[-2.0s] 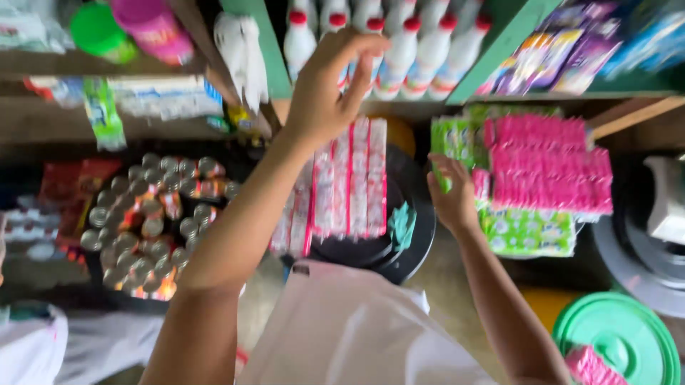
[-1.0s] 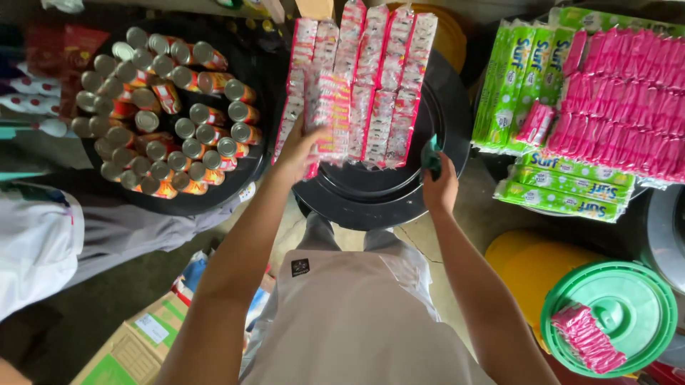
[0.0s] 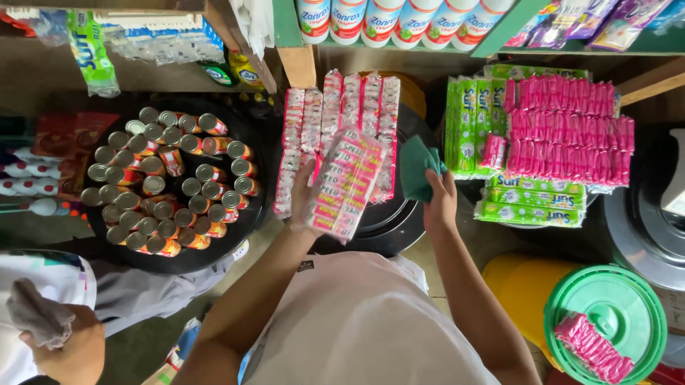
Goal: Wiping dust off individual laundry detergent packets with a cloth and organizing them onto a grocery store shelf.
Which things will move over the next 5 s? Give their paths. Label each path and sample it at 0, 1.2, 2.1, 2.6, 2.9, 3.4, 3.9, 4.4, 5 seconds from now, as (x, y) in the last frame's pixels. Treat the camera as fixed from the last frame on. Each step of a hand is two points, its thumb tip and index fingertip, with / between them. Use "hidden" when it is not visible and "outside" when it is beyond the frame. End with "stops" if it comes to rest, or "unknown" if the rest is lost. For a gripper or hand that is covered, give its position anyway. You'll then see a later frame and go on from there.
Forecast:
pink Speed detergent multipack: (346, 184) (355, 169) (357, 159) (357, 152) (356, 157) (372, 136) (364, 139) (356, 144) (350, 147)
teal cleaning cloth: (418, 168) (338, 199) (332, 166) (351, 179) (404, 150) (422, 181) (393, 190) (385, 199) (378, 171)
left hand: (305, 157)/(353, 149) (322, 156)/(351, 156) (316, 147)/(344, 146) (329, 138)/(355, 117) (326, 136)/(353, 126) (354, 135)/(374, 130) (339, 122)/(373, 117) (327, 125)/(364, 112) (316, 124)/(369, 119)
right hand: (431, 170)/(430, 161) (327, 207)/(340, 190) (326, 170)/(344, 156) (335, 183)/(351, 173) (383, 140)/(396, 138) (394, 163)/(407, 154) (362, 188)/(383, 177) (363, 196)/(378, 180) (359, 172)/(371, 157)

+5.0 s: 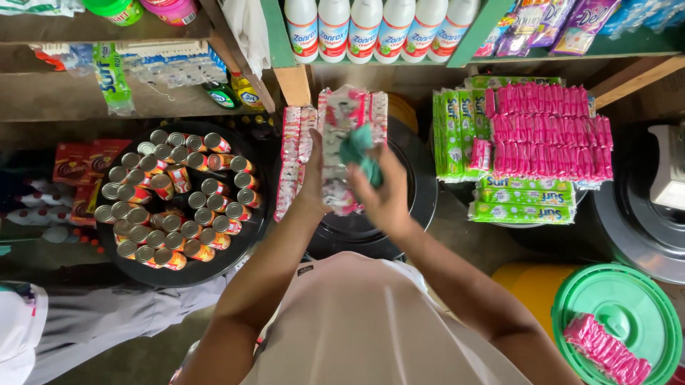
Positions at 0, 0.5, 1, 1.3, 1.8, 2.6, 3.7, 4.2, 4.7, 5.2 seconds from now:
pink Speed detergent multipack: (342, 148) (348, 155) (346, 163) (344, 147) (341, 145) (343, 167) (325, 141) (339, 138) stops
teal cleaning cloth: (361, 153) (375, 103) (360, 113) (330, 181) (328, 174) (361, 155) (366, 177) (357, 155) (383, 142) (410, 134)
left hand: (310, 129)/(359, 123) (326, 141)/(351, 140) (318, 134)/(354, 127) (309, 131)/(346, 125) (306, 134)/(344, 133) (317, 141)/(354, 135) (301, 124)/(331, 109) (333, 130)/(350, 126) (334, 128)/(352, 123) (334, 132)/(332, 121)
right hand: (351, 169)/(361, 154) (359, 110)/(374, 103) (345, 127)/(358, 121) (324, 205)/(331, 192) (324, 195)/(329, 184) (358, 166)/(372, 162) (361, 174)/(369, 176) (356, 164)/(368, 165) (369, 149)/(379, 149) (409, 134)/(422, 144)

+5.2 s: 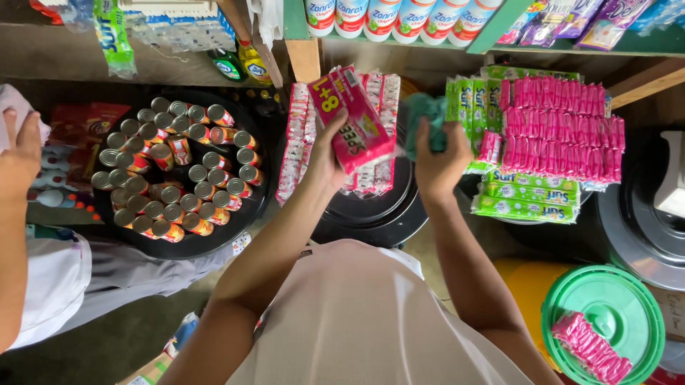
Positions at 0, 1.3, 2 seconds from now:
pink Speed detergent multipack: (351, 119) (371, 148) (340, 136)
teal cleaning cloth: (424, 121) (413, 118) (407, 172)
left hand: (345, 114)/(343, 102) (373, 172)/(367, 123) (317, 119)/(340, 115)
right hand: (424, 121)/(436, 132) (408, 114)/(415, 118) (399, 184)/(412, 161)

